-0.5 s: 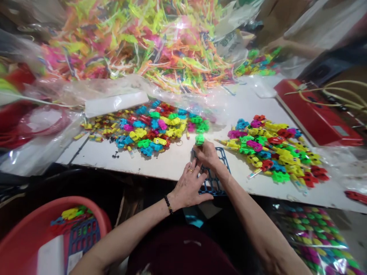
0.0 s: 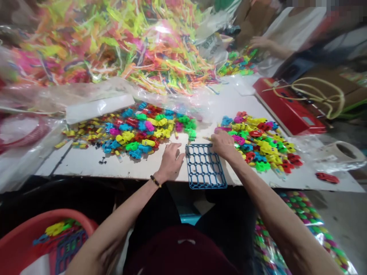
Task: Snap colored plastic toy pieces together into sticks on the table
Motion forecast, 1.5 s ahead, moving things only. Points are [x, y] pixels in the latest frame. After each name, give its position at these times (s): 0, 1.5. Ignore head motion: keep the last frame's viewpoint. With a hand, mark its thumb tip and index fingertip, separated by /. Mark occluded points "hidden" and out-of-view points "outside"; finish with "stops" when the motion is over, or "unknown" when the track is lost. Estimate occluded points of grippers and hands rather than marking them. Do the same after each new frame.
green plastic toy stick: [192, 134] [207, 140]
left hand: [184, 154]/[184, 147] [200, 134]/[200, 140]
right hand: [216, 141]/[214, 141] [200, 148]/[201, 149]

